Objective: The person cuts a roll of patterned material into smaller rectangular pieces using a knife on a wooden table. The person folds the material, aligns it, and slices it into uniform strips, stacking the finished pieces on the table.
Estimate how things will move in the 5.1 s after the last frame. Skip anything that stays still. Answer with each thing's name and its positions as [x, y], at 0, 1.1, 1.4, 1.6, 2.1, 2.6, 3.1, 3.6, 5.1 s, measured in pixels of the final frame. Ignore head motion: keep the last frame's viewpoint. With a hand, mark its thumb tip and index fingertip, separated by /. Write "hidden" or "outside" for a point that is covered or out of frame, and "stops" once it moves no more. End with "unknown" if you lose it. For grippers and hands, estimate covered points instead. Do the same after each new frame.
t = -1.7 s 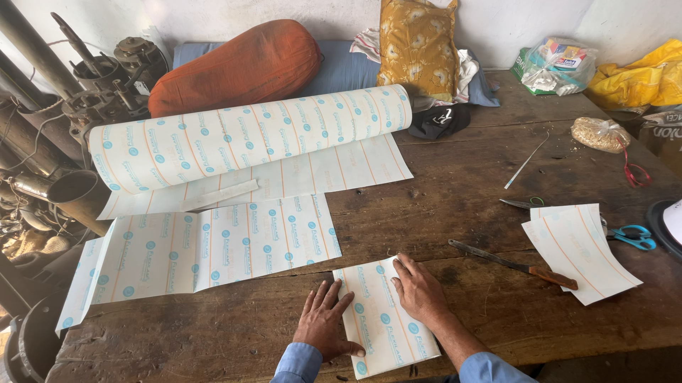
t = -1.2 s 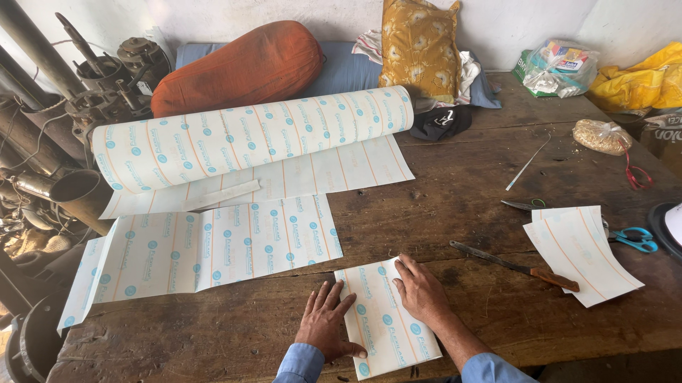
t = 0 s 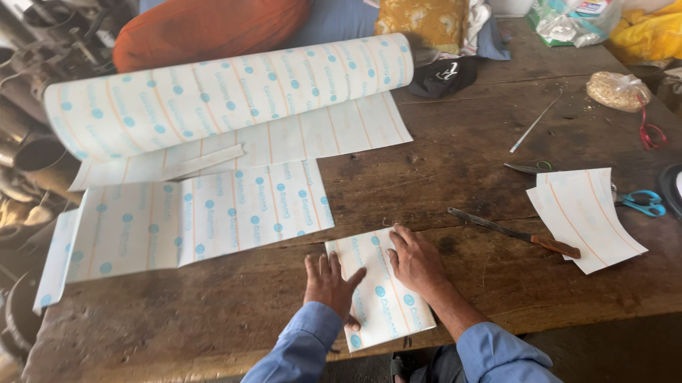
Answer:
wooden-handled knife: [514, 233] [514, 233] [515, 240] [514, 242] [495, 275] [483, 266] [468, 229] [501, 305] [489, 335]
folded white sheet with orange lines and blue print: [379, 289] [372, 287] [379, 283] [378, 285] [382, 285] [380, 273] [381, 280] [379, 281] [386, 285]
left hand: [358, 334]/[363, 264] [356, 282]/[377, 258] [353, 275]/[390, 266] [361, 282]/[399, 271] [403, 316]/[403, 268] [401, 312]/[403, 264] [399, 313]/[399, 263] [401, 314]/[397, 260] [414, 270]/[405, 256]
right hand: [390, 251]/[395, 234] [466, 251]/[471, 238] [460, 229]/[458, 216] [457, 232]/[453, 220] [431, 278]/[430, 273] [420, 276]/[419, 276] [406, 227]/[401, 226] [438, 334]/[435, 331] [499, 339]/[506, 339]

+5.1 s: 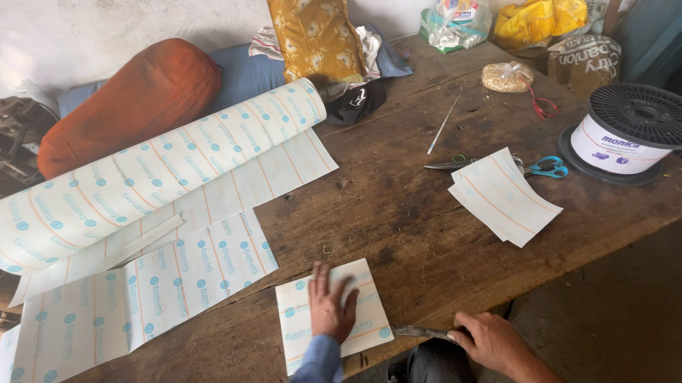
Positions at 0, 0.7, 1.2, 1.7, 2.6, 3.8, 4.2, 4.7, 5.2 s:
wooden-handled knife: [442, 334] [440, 345] [435, 318] [430, 294] [395, 218] [434, 245] stops
folded white sheet with orange lines and blue print: [334, 314] [331, 310] [333, 309] [303, 311] [262, 345] [343, 317] [346, 311] [342, 312] [348, 312]
square piece of blue-patterned sheet: hidden hidden hidden [363, 319] [352, 245] [361, 207] stops
left hand: [357, 291]/[347, 280] [352, 334]/[355, 308] [356, 337]/[359, 306] [334, 308]/[308, 284] [289, 371]/[269, 349] [345, 366]/[334, 343] [314, 337]/[313, 323] [328, 347]/[303, 307] [327, 355]/[302, 294]
right hand: [452, 336]/[460, 333] [440, 347]/[450, 347] outside [437, 304]/[445, 307] [390, 255]/[375, 244] [349, 294]/[341, 297] [320, 310]/[320, 287] [317, 288]/[316, 270] [314, 289]/[316, 272]

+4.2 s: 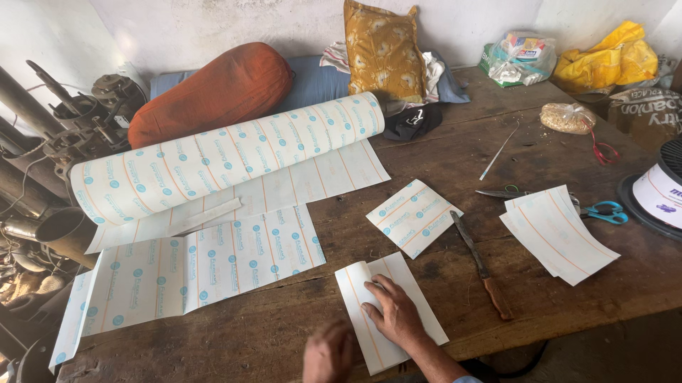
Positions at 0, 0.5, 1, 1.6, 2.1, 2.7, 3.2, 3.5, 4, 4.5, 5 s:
wooden-handled knife: [482, 266] [482, 266] [482, 266] [482, 266] [482, 266] [482, 266] [482, 266] [482, 266] [469, 245] [472, 270] [458, 320]
left hand: [354, 331]/[354, 318] [371, 341]/[348, 300] [367, 349]/[347, 289] [369, 349]/[348, 288] [369, 349]/[349, 288] [371, 349]/[350, 287] [369, 343]/[361, 286] [368, 346]/[360, 289] [366, 340]/[364, 286] stops
right hand: [365, 305]/[367, 285] [364, 284]/[364, 268] [361, 285]/[364, 270] [362, 285]/[366, 270] [362, 284]/[365, 270] [364, 284]/[366, 269] [364, 281]/[366, 271] [377, 309]/[379, 306] [459, 259]/[464, 261] [440, 252]/[440, 247] [400, 329]/[402, 324]

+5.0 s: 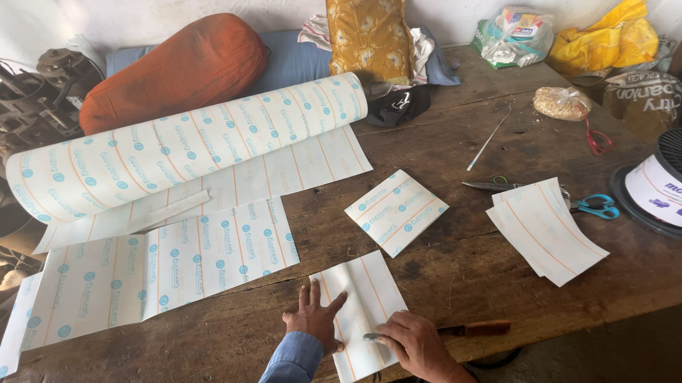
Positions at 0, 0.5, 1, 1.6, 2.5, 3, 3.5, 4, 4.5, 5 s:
wooden-handled knife: [442, 332] [426, 292] [410, 269] [433, 312] [458, 253] stops
folded white sheet with orange lines and blue print: [360, 316] [370, 310] [370, 317] [366, 316] [374, 324] [371, 334] [357, 334] [350, 319] [349, 326] [353, 325]
left hand: [344, 350]/[347, 294] [345, 347]/[348, 291] [346, 350]/[342, 290] [347, 352]/[342, 292] outside/[364, 343] [358, 358]/[364, 350] [300, 335]/[306, 317] [353, 353]/[345, 320] [321, 323]/[320, 308] [354, 350]/[330, 304]
right hand: [381, 340]/[382, 333] [363, 288]/[369, 285] [361, 266]/[356, 262] [392, 358]/[382, 352] [411, 337]/[402, 305] [434, 365]/[403, 333] [411, 366]/[405, 328] [391, 305]/[375, 310] [344, 323]/[351, 288] [344, 294]/[345, 272]

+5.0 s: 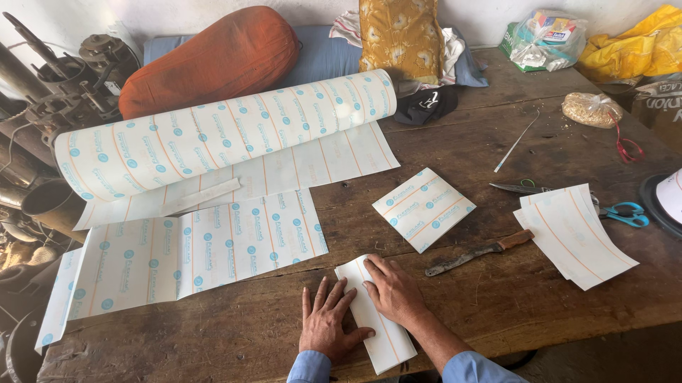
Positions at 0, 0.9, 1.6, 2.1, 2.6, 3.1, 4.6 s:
wooden-handled knife: [480, 252] [480, 252] [480, 252] [480, 252] [480, 252] [480, 252] [418, 236]
left hand: [378, 336]/[353, 292] [379, 341]/[350, 290] [378, 341]/[350, 290] [377, 340]/[353, 288] [374, 336]/[362, 285] [372, 337]/[363, 285] [373, 335]/[368, 293]
right hand: [367, 283]/[368, 262] [367, 285]/[369, 263] [366, 285]/[369, 263] [367, 285]/[370, 263] [364, 274]/[367, 269] [419, 377]/[424, 375] [367, 244]/[368, 243]

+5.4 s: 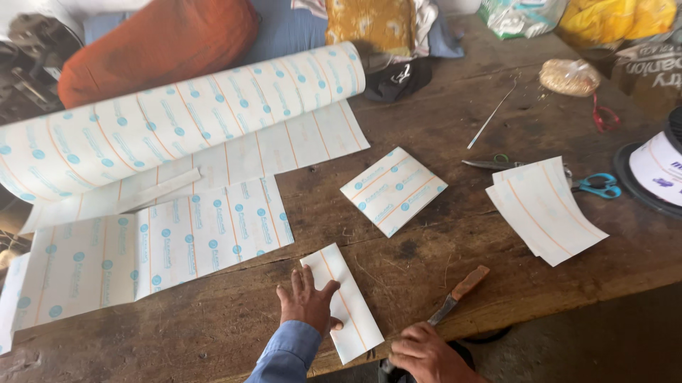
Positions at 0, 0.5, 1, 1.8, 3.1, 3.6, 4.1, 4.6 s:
wooden-handled knife: [442, 310] [454, 258] [439, 333] [462, 369] [426, 348] [451, 311] [473, 278] [481, 270]
folded white sheet with orange lines and blue print: [341, 303] [327, 310] [336, 321] [344, 333] [353, 313] [349, 318] [266, 294] [258, 294]
left hand: [342, 328]/[338, 282] [335, 332]/[335, 288] [359, 318]/[337, 305] [377, 344]/[380, 302] [374, 330]/[387, 315] [366, 355]/[374, 308] [278, 321]/[255, 275] [268, 321]/[243, 279]
right hand: [397, 369]/[394, 360] [459, 268]/[462, 240] [456, 336]/[453, 328] [472, 363]/[482, 370] [428, 349]/[444, 355] [386, 361]/[399, 364] [486, 282]/[501, 292] [404, 199]/[420, 199]

